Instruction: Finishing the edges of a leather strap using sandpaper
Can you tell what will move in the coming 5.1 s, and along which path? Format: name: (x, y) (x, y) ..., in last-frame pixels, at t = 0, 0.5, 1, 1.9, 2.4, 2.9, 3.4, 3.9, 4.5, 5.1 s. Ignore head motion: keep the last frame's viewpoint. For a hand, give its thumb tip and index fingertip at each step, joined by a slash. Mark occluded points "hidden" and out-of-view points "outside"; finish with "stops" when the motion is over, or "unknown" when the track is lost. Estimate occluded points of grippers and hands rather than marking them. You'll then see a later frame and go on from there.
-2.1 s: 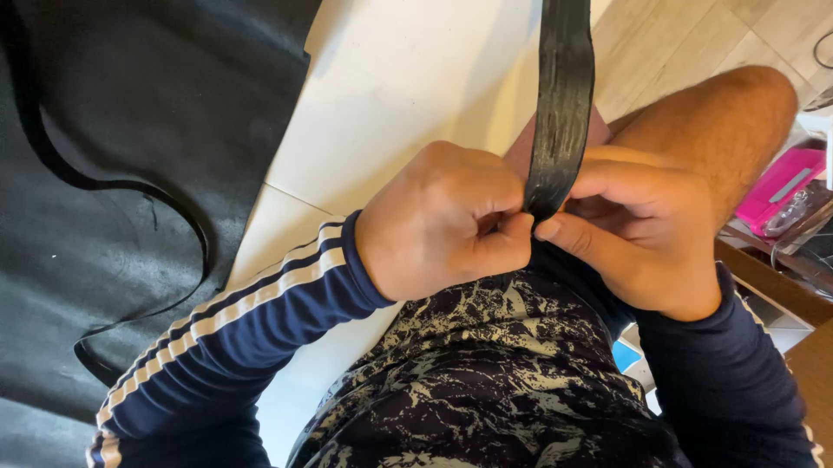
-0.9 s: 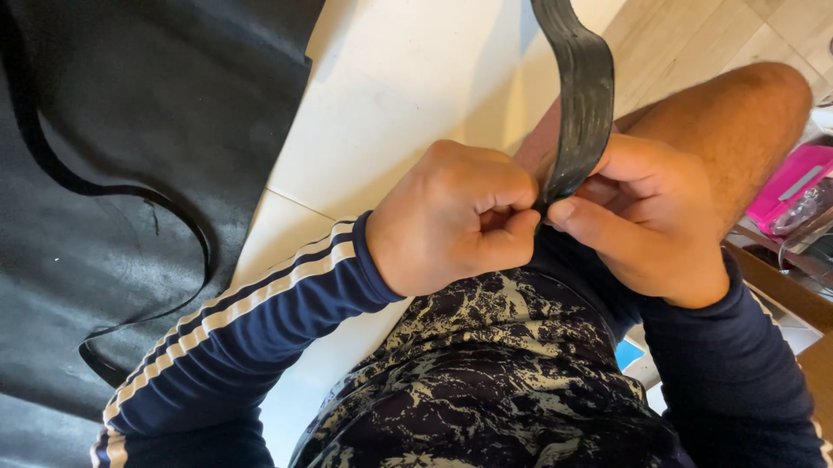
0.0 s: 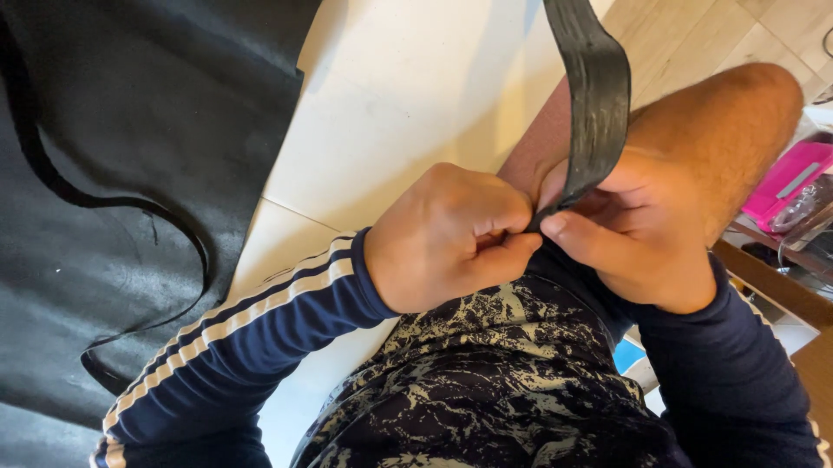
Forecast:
wide black leather strap: (600, 107) (601, 103) (594, 101) (564, 144) (587, 146) (582, 150) (560, 152) (558, 147) (565, 155) (578, 155)
left hand: (536, 231)/(485, 248) (547, 237)/(503, 247) (549, 237)/(505, 242) (521, 242)/(529, 247) (527, 242)/(538, 239) (539, 249)/(532, 261) (519, 240)/(517, 258) (538, 259)/(530, 275) (526, 270)/(493, 281) (539, 262)/(495, 279)
right hand: (540, 212)/(540, 213) (549, 216)/(541, 196) (549, 220)/(542, 186) (521, 266)/(539, 238) (574, 261)/(563, 241) (548, 259)/(546, 242) (540, 246)/(547, 243) (541, 257)/(540, 246) (525, 267)/(532, 262) (539, 257)/(538, 254)

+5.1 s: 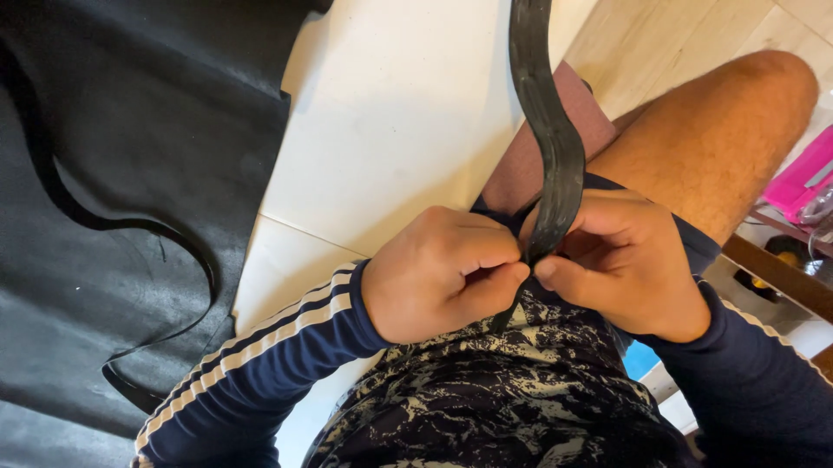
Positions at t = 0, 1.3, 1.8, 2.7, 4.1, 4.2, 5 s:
wide black leather strap: (562, 156) (571, 148) (555, 142) (549, 136) (548, 150) (552, 146) (539, 142)
left hand: (527, 264)/(484, 283) (523, 268)/(484, 287) (535, 267)/(504, 277) (516, 237)/(516, 241) (515, 257)/(514, 264) (513, 255)/(492, 264) (506, 245)/(476, 263)
right hand: (530, 260)/(531, 257) (519, 260)/(534, 266) (552, 253)/(546, 239) (549, 239)/(544, 221) (536, 255)/(528, 238) (533, 257)/(524, 248) (526, 240)/(526, 244)

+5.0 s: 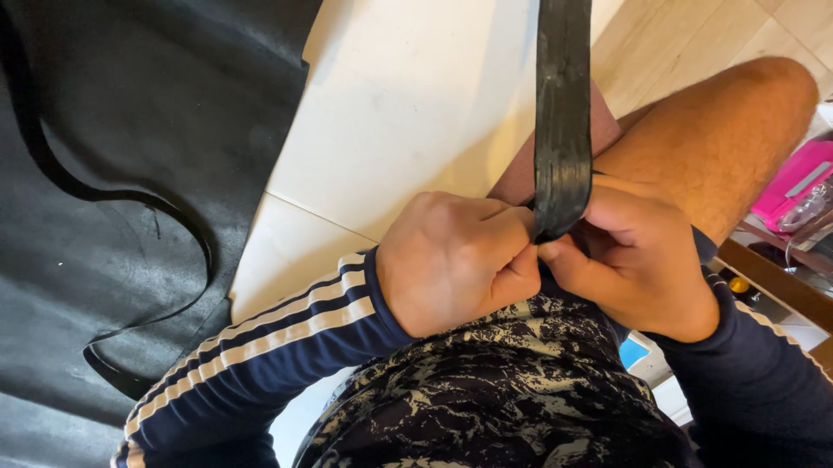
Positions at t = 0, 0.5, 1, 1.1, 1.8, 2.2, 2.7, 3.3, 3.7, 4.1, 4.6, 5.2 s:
wide black leather strap: (564, 133) (574, 137) (578, 137) (582, 136) (620, 132) (616, 134) (649, 118) (643, 121) (620, 117) (613, 99) (642, 104) (579, 52)
left hand: (523, 237)/(492, 255) (533, 253)/(505, 256) (528, 252)/(505, 259) (523, 247)/(502, 258) (536, 232)/(493, 252) (531, 233)/(489, 254) (550, 245)/(498, 258) (557, 248)/(510, 265) (562, 249)/(529, 267) (592, 285)/(541, 289) (606, 328)/(548, 317) (569, 208)/(569, 210)
right hand: (542, 234)/(541, 238) (545, 249)/(540, 236) (543, 241)/(543, 236) (539, 239)/(544, 240) (558, 221)/(555, 224) (560, 228)/(552, 232) (549, 250)/(551, 215) (551, 236)/(547, 219) (558, 225)/(545, 214) (591, 234)/(581, 239) (621, 260)/(613, 253) (548, 219)/(570, 243)

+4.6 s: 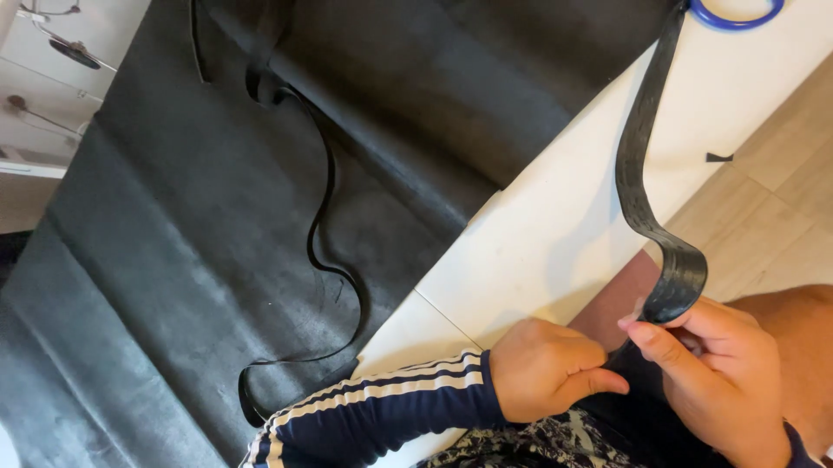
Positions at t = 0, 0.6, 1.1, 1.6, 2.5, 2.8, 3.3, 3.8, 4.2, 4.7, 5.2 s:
wide black leather strap: (634, 202) (572, 174) (555, 179) (561, 191) (558, 208) (566, 209) (579, 213) (592, 214) (596, 213) (589, 217) (590, 223)
left hand: (621, 388)/(571, 378) (573, 284)/(574, 285) (561, 295)/(562, 300) (559, 293)/(547, 300) (548, 306)/(522, 310) (541, 305)/(506, 317) (559, 318)/(522, 327) (565, 319)/(512, 335) (564, 329)/(503, 339) (556, 306)/(569, 296) (566, 301)/(569, 288)
right hand: (634, 329)/(628, 322) (562, 292)/(583, 312) (549, 314)/(543, 307) (578, 292)/(572, 288) (565, 291)/(573, 297) (567, 293)/(577, 302) (579, 285)/(591, 290) (585, 286)/(591, 285) (579, 296)/(583, 295) (574, 304)/(574, 289) (578, 306)/(566, 292)

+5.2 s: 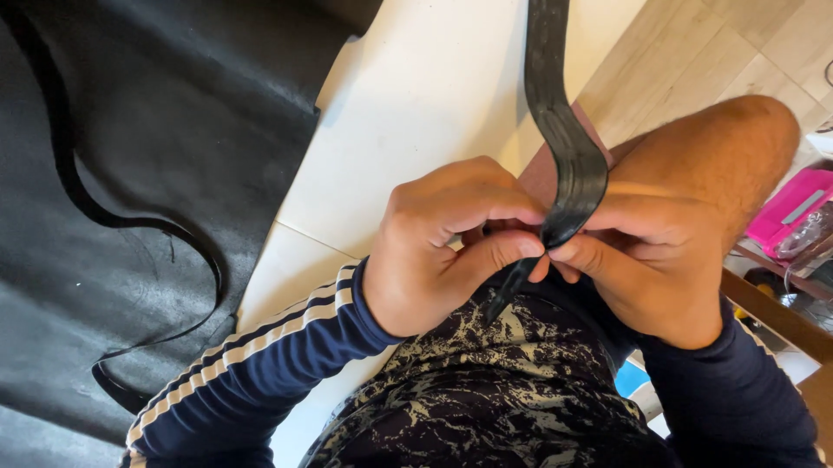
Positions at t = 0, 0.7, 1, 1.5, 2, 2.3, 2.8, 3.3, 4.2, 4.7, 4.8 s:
wide black leather strap: (573, 148) (565, 153) (562, 164) (550, 201) (545, 200) (548, 200) (541, 199) (542, 199) (575, 193) (596, 193) (612, 191)
left hand: (542, 237)/(545, 222) (525, 221)/(542, 218) (530, 234)/(539, 234) (520, 276)/(509, 284) (528, 284)/(516, 282) (529, 285)/(494, 293) (520, 279)/(494, 293) (521, 283)/(500, 288) (528, 281)/(494, 295) (525, 277)/(498, 288) (527, 279)/(507, 290)
right hand: (552, 245)/(540, 230) (545, 240)/(544, 223) (558, 242)/(550, 232) (536, 284)/(533, 267) (533, 290)/(540, 282) (530, 286)/(539, 281) (527, 280)/(537, 280) (531, 273)/(535, 263) (547, 252)/(545, 254) (540, 253)/(546, 260) (550, 249)/(553, 253)

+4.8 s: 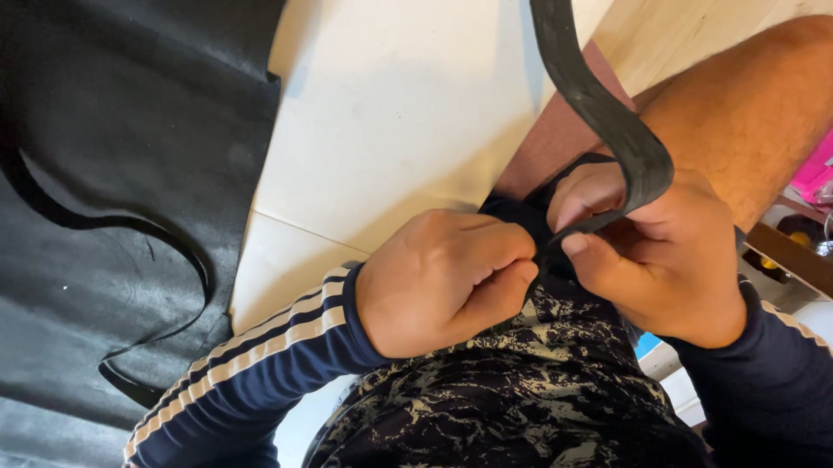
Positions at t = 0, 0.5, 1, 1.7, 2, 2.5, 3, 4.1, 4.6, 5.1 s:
wide black leather strap: (639, 153) (616, 153) (591, 143) (570, 149) (551, 176) (551, 165) (552, 168) (569, 161) (565, 160) (577, 150)
left hand: (534, 265)/(512, 276) (541, 264)/(496, 278) (532, 262)/(486, 285) (526, 262)/(516, 272) (518, 272)/(510, 281) (511, 246)/(519, 251) (515, 239)/(535, 222) (537, 243)/(539, 243) (531, 238)/(532, 242) (535, 247)/(526, 246)
right hand: (563, 226)/(566, 230) (549, 229)/(553, 234) (540, 239)/(546, 239) (530, 273)/(536, 248) (533, 285)/(529, 262) (519, 266)/(527, 235) (571, 239)/(537, 216) (540, 246)/(535, 251) (532, 240)/(532, 245) (549, 225)/(547, 235)

